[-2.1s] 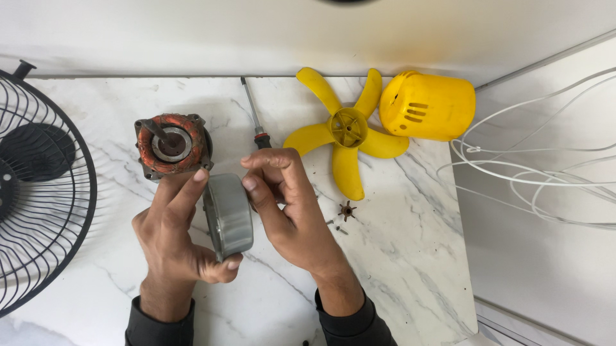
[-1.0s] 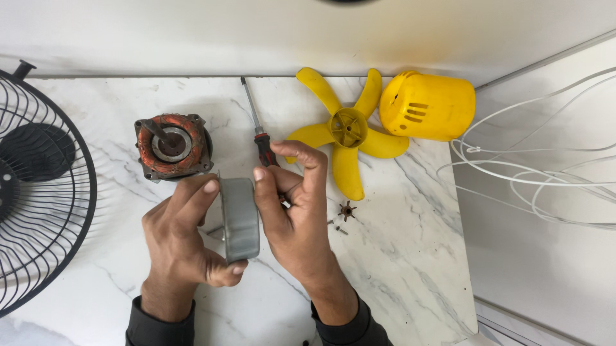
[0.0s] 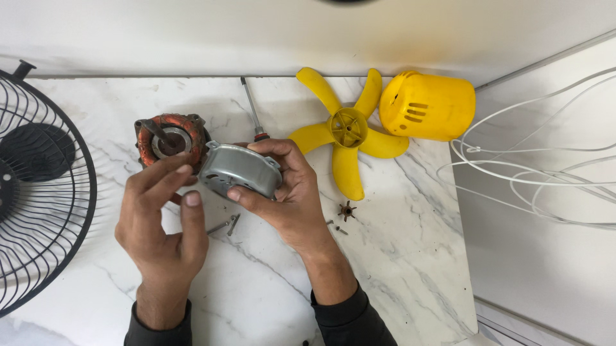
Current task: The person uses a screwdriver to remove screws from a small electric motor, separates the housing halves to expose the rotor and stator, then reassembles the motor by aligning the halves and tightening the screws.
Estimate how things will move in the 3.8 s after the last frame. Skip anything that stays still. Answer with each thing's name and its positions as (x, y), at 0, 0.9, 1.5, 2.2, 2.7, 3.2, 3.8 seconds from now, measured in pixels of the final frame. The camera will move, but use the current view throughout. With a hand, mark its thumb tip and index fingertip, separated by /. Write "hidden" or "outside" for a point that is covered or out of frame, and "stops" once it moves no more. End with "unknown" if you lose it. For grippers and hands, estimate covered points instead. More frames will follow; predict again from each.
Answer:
grey metal motor end cover: (241, 173) (246, 173) (241, 185) (249, 209) (240, 201) stops
red and black screwdriver: (260, 134) (260, 134) (262, 141) (261, 142) (259, 139) (272, 122) (299, 139)
left hand: (191, 181)/(180, 168) (218, 177)/(207, 177) (219, 180)/(208, 180) (272, 222)/(240, 184) (261, 219)/(239, 181) (273, 215)/(250, 173) (266, 209)/(255, 176)
right hand: (234, 195)/(252, 150) (230, 190)/(243, 146) (263, 169)/(264, 143) (260, 172)/(267, 144) (269, 168)/(273, 145) (280, 170)/(286, 135) (306, 150)/(339, 126)

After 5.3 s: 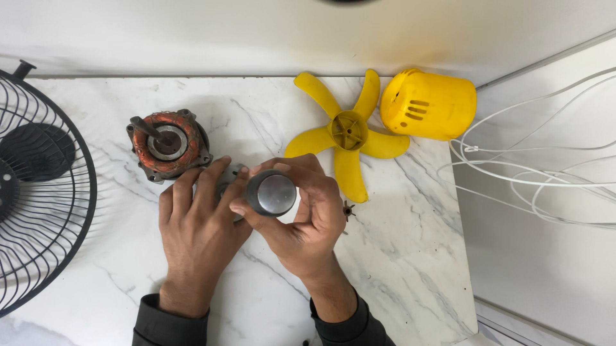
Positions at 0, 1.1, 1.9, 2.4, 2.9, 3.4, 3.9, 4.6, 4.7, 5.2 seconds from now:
red and black screwdriver: (269, 193) (294, 165) (232, 172) (267, 155) (283, 161) (283, 145) (275, 158) (289, 160) (305, 157) (282, 137)
left hand: (254, 195)/(243, 175) (247, 192)/(246, 183) (235, 197)/(234, 187) (242, 192)/(239, 187) (245, 192)/(238, 189) (248, 194)/(242, 188) (247, 192)/(241, 189) (246, 195)/(247, 189) (250, 194)/(247, 187) (252, 192)/(252, 186)
right hand: (235, 205)/(283, 174) (259, 195)/(279, 159) (242, 199)/(260, 163) (256, 188)/(261, 162) (255, 191)/(264, 180) (270, 184)/(272, 151) (256, 192)/(262, 172) (275, 189)/(269, 172) (292, 186)/(280, 165) (283, 156)/(277, 144)

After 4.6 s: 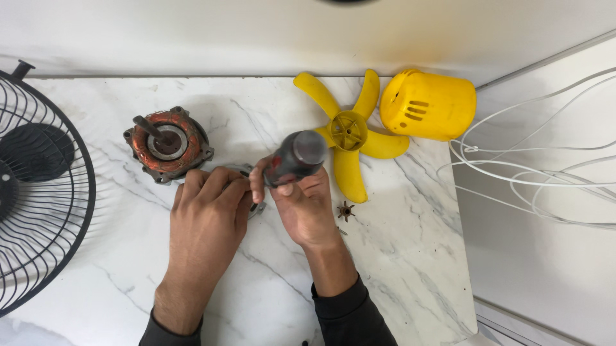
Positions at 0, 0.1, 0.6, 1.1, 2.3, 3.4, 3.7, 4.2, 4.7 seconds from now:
red and black screwdriver: (292, 161) (308, 158) (284, 137) (278, 140) (325, 141) (328, 148) (326, 149) (326, 154) (340, 154)
left hand: (248, 195)/(249, 189) (251, 194)/(249, 188) (254, 192)/(254, 186) (254, 191)/(255, 184) (267, 212)/(250, 179) (267, 211)/(240, 181) (267, 210)/(241, 179) (271, 215)/(243, 179) (263, 230)/(254, 172)
right hand: (279, 189)/(272, 172) (295, 186)/(283, 165) (285, 156)/(279, 145) (270, 159)/(271, 147) (310, 165)/(305, 146) (311, 169)/(307, 143) (305, 169)/(305, 143) (297, 176)/(303, 150) (302, 169)/(328, 146)

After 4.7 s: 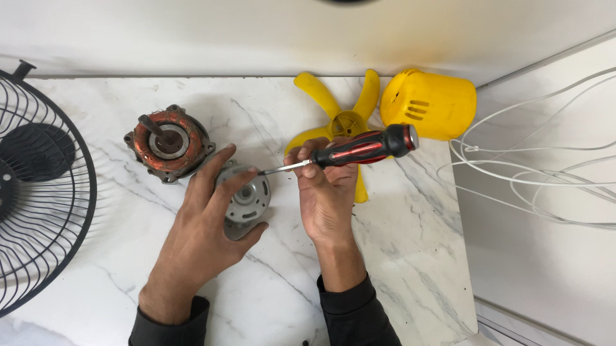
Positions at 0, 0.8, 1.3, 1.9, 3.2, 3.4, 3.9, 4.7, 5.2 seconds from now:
grey metal motor end cover: (243, 196) (235, 198) (212, 191) (214, 209) stops
red and black screwdriver: (340, 154) (339, 145) (337, 147) (315, 158) (323, 159) (322, 158) (324, 157) (321, 162) (324, 156)
left hand: (263, 230)/(254, 172) (259, 223)/(219, 170) (220, 206)/(175, 165) (182, 190)/(173, 180) (174, 192)/(175, 190) (169, 193)/(170, 191) (177, 193)/(173, 191) (171, 193)/(168, 191) (168, 193)/(164, 191)
right hand: (303, 168)/(328, 146) (311, 155)/(325, 141) (316, 159)/(324, 146) (287, 176)/(296, 150) (309, 172)/(311, 153) (308, 173)/(311, 153) (309, 173)/(313, 151) (317, 175)/(312, 155) (316, 171)/(322, 143)

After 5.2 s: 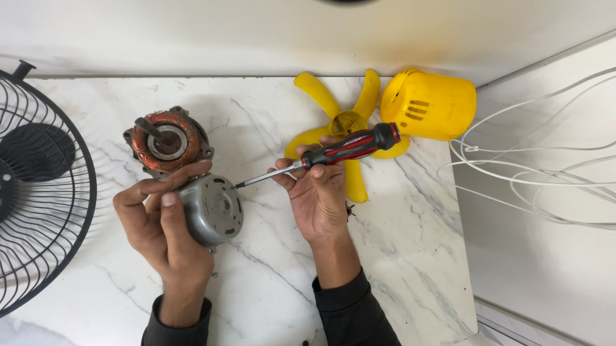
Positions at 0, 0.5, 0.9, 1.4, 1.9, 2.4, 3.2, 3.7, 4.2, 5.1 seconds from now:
grey metal motor end cover: (211, 209) (214, 210) (214, 209) (214, 209) (215, 209) (216, 208) (220, 209) (212, 210) (235, 202) (237, 204)
red and black screwdriver: (323, 157) (321, 154) (317, 142) (318, 146) (319, 148) (315, 140) (320, 164) (319, 166) (326, 167) (301, 165)
left hand: (167, 194)/(163, 192) (172, 195)/(169, 191) (171, 195)/(169, 191) (173, 195)/(170, 191) (176, 194)/(172, 192) (177, 195)/(174, 191) (187, 192)/(200, 190) (216, 200)/(200, 193) (234, 192)/(231, 173) (239, 186)/(231, 173)
right hand: (315, 171)/(321, 143) (310, 165)/(312, 148) (312, 158)/(320, 127) (308, 159)/(314, 135) (307, 162)/(311, 145) (317, 153)/(311, 124) (308, 153)/(308, 127) (304, 158)/(309, 121) (318, 158)/(317, 123) (290, 155)/(286, 130)

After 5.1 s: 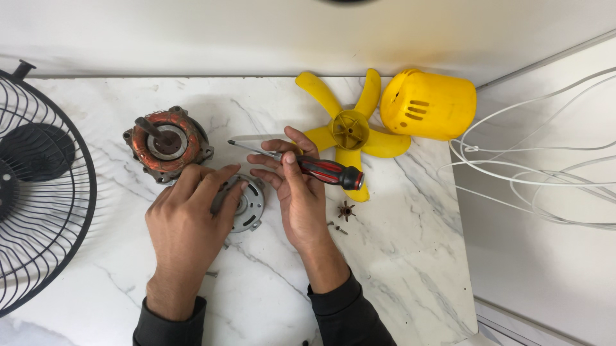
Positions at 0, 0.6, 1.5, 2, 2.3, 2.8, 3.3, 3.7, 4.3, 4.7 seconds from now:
grey metal motor end cover: (238, 204) (238, 204) (238, 204) (232, 203) (233, 205) (249, 184) stops
red and black screwdriver: (301, 164) (296, 164) (300, 177) (264, 211) (259, 216) (273, 202) (279, 199) (277, 199) (270, 196) (278, 200)
small dark screw: hidden hidden (186, 188) (201, 215) hidden hidden hidden hidden hidden hidden
left hand: (240, 186)/(232, 173) (237, 185)/(234, 176) (186, 192)/(180, 187) (198, 224)/(194, 212) (198, 233)/(196, 218) (216, 236)/(214, 226) (235, 240)/(234, 232) (223, 237)/(225, 225) (234, 236)/(233, 227) (229, 235)/(229, 224)
right hand: (290, 155)/(286, 130) (284, 157)/(279, 135) (274, 167)/(276, 151) (219, 238)/(247, 215) (223, 249)/(251, 223) (231, 218)/(263, 206) (231, 215)/(267, 203) (230, 215)/(264, 203) (227, 217)/(257, 203) (235, 212)/(261, 203)

